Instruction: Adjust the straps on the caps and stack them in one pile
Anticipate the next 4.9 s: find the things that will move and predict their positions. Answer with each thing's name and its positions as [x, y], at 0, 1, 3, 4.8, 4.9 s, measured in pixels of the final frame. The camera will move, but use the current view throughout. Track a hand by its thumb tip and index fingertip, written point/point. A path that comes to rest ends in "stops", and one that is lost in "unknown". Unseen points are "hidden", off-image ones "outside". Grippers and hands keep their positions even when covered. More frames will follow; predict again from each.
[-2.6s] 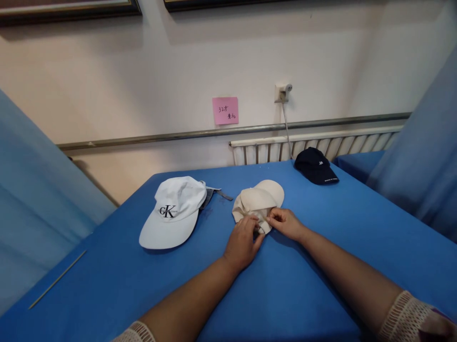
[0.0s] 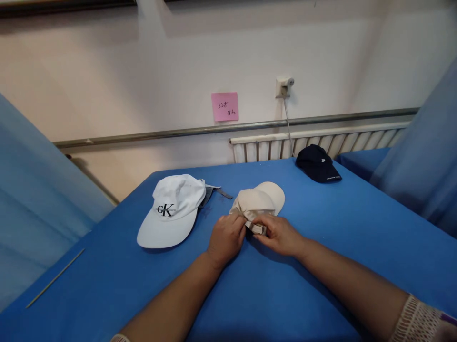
beige baseball cap: [257, 203] [256, 203] [240, 224] [171, 200] [171, 200]
left hand: [244, 226]/[246, 228] [216, 211]/[216, 206] [217, 206]/[224, 205] [138, 224]/[136, 227] unknown
right hand: [257, 235]/[252, 225] [259, 233]/[258, 229] [265, 211]/[263, 213] [262, 214]/[263, 216] [263, 211]/[264, 211]

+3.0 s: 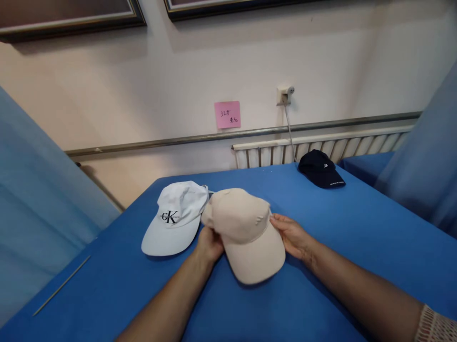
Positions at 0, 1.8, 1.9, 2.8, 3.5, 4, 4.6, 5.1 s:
beige baseball cap: [243, 231] [176, 206] stops
dark navy baseball cap: [320, 169] [320, 169] [320, 169] [306, 165] [261, 208] [266, 209] stops
left hand: [221, 213]/[228, 212] [144, 231]/[142, 234] unknown
right hand: [269, 217]/[267, 219] [266, 221]/[266, 222] [267, 218]/[268, 217] [325, 182]/[327, 183] [297, 201]/[300, 193] [265, 232]/[257, 228] [263, 237]/[255, 226] [264, 232]/[257, 221]

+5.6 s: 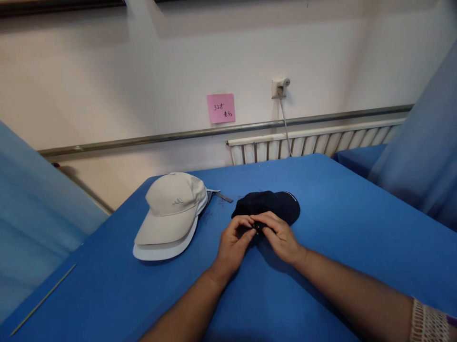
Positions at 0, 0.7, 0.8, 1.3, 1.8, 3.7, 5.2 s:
dark navy baseball cap: [266, 208] [267, 210] [267, 210] [269, 211] [270, 211] [249, 198] [183, 168]
left hand: [254, 229]/[250, 228] [252, 231]/[255, 228] [254, 235]/[257, 233] [251, 238]/[252, 236] [227, 232]/[237, 226] [210, 216]/[212, 207] [153, 196]/[153, 192]
right hand: [265, 227]/[251, 217] [258, 238]/[252, 223] [257, 238]/[254, 225] [258, 238]/[258, 230] [260, 232]/[261, 223] [286, 202]/[289, 203] [262, 228]/[260, 226]

